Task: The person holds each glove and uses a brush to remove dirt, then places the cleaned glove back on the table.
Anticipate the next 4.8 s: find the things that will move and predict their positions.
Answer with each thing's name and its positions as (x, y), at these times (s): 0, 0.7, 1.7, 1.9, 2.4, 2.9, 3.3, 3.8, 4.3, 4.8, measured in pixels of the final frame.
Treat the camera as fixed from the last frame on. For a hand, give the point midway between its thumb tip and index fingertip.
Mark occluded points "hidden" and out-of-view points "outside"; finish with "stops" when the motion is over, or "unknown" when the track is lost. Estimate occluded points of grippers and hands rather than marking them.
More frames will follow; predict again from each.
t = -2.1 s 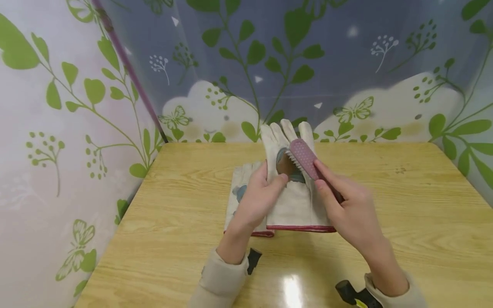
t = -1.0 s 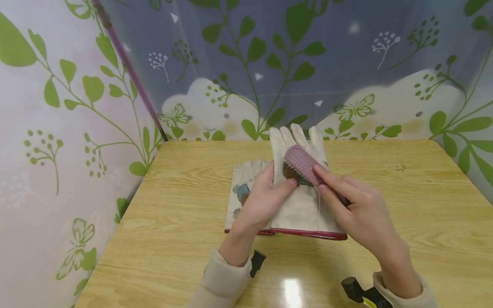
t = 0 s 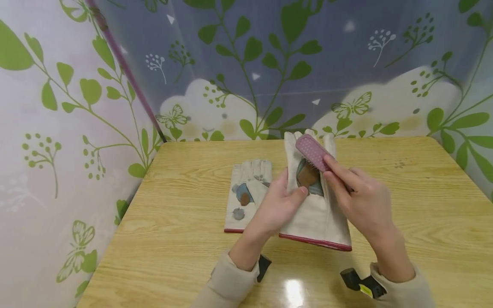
white work glove with red cuff trim: (314, 192) (312, 190) (301, 174) (304, 174) (301, 172) (304, 175) (314, 184) (314, 186) (313, 188) (309, 186)
purple scrub brush: (320, 158) (319, 158) (310, 182) (320, 184) (304, 174) (320, 167) (334, 155) (343, 152) (336, 156) (332, 157)
brown clump of mud: (308, 175) (306, 175) (293, 161) (296, 162) (297, 164) (298, 166) (307, 173) (309, 174) (310, 177) (306, 174)
left hand: (304, 175) (302, 174) (285, 162) (287, 162) (285, 160) (290, 162) (298, 169) stops
right hand: (321, 169) (321, 169) (310, 185) (322, 186) (306, 179) (322, 176) (328, 164) (338, 163) (333, 163) (332, 166)

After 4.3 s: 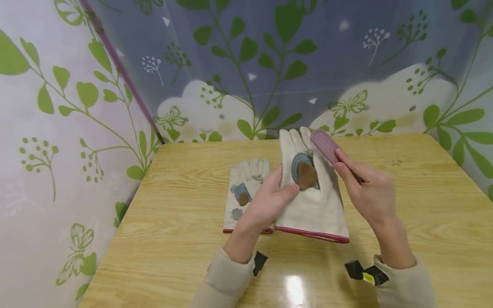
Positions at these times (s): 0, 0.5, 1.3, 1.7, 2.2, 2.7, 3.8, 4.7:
white work glove with red cuff trim: (310, 187) (306, 185) (299, 181) (301, 181) (302, 172) (301, 174) (297, 179) (297, 181)
purple scrub brush: (332, 154) (328, 156) (303, 177) (321, 159) (299, 177) (306, 174) (305, 177) (319, 162)
brown clump of mud: (307, 175) (302, 173) (298, 170) (296, 169) (295, 173) (293, 176) hidden (293, 171)
right hand: (329, 162) (328, 165) (310, 179) (322, 168) (305, 186) (310, 181) (309, 177) (318, 168)

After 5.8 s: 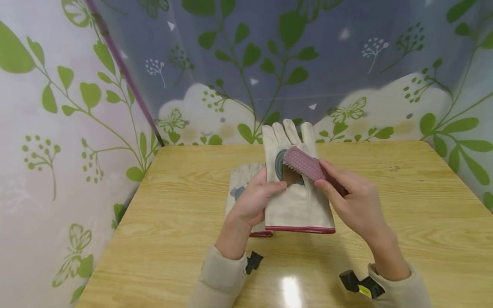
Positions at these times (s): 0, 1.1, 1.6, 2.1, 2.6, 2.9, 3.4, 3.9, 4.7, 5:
purple scrub brush: (311, 169) (312, 170) (318, 165) (301, 175) (316, 162) (307, 170) (303, 169) (321, 158) (306, 178) (316, 184)
brown clump of mud: (291, 174) (294, 176) (295, 172) (296, 172) (297, 172) (296, 177) (292, 176) (295, 172) (286, 165) (289, 170)
right hand: (315, 175) (316, 174) (321, 169) (306, 178) (316, 170) (309, 177) (307, 178) (321, 166) (310, 184) (317, 186)

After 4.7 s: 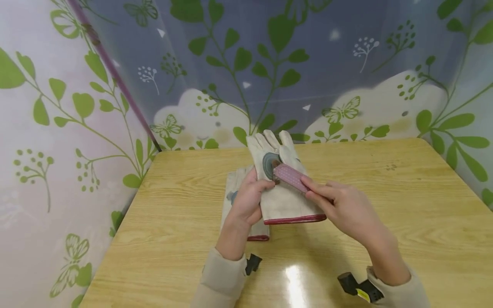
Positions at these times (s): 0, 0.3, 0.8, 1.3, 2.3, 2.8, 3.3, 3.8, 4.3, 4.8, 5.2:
white work glove with red cuff trim: (285, 181) (288, 182) (282, 177) (282, 177) (296, 180) (293, 177) (306, 173) (316, 164) (295, 177) (294, 176) (300, 182)
purple scrub brush: (297, 181) (307, 187) (295, 184) (307, 191) (339, 180) (347, 166) (353, 154) (370, 155) (358, 155) (302, 175) (319, 161)
brown clump of mud: (277, 169) (281, 174) (277, 167) (285, 175) (322, 189) (344, 211) stops
left hand: (273, 168) (274, 171) (271, 169) (271, 169) (283, 169) (282, 165) (289, 165) (292, 159) (287, 170) (282, 173) (288, 181)
right hand: (302, 187) (309, 189) (298, 190) (310, 193) (339, 181) (344, 168) (331, 173) (330, 176) (325, 177) (308, 175) (322, 166)

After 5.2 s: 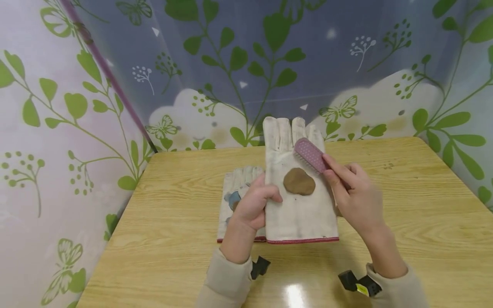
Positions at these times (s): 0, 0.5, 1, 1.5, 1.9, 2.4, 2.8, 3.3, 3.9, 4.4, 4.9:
white work glove with red cuff trim: (298, 182) (296, 182) (295, 182) (291, 181) (290, 182) (291, 181) (291, 180) (290, 181) (289, 180) (291, 182) (287, 180)
purple scrub brush: (317, 161) (300, 177) (323, 161) (295, 178) (312, 165) (303, 172) (304, 170) (322, 159) (305, 170) (319, 162) (296, 177)
left hand: (286, 182) (283, 179) (282, 182) (279, 178) stops
right hand: (320, 166) (305, 181) (324, 166) (300, 182) (313, 170) (305, 178) (306, 174) (322, 166) (306, 175) (319, 167) (299, 181)

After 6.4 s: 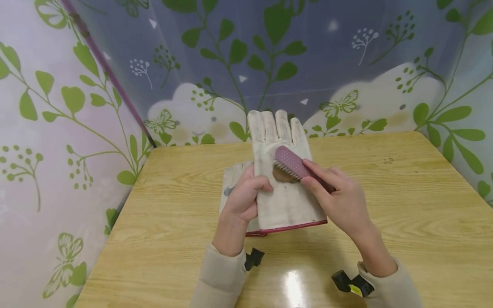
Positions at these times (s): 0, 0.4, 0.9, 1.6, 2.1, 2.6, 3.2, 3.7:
purple scrub brush: (299, 169) (306, 163) (325, 153) (284, 161) (310, 149) (294, 163) (283, 169) (300, 161)
left hand: (274, 170) (275, 172) (276, 169) (274, 157) (275, 164) (274, 163) (274, 167) (278, 169)
right hand: (301, 173) (309, 167) (326, 155) (285, 162) (306, 153) (293, 163) (281, 167) (294, 158)

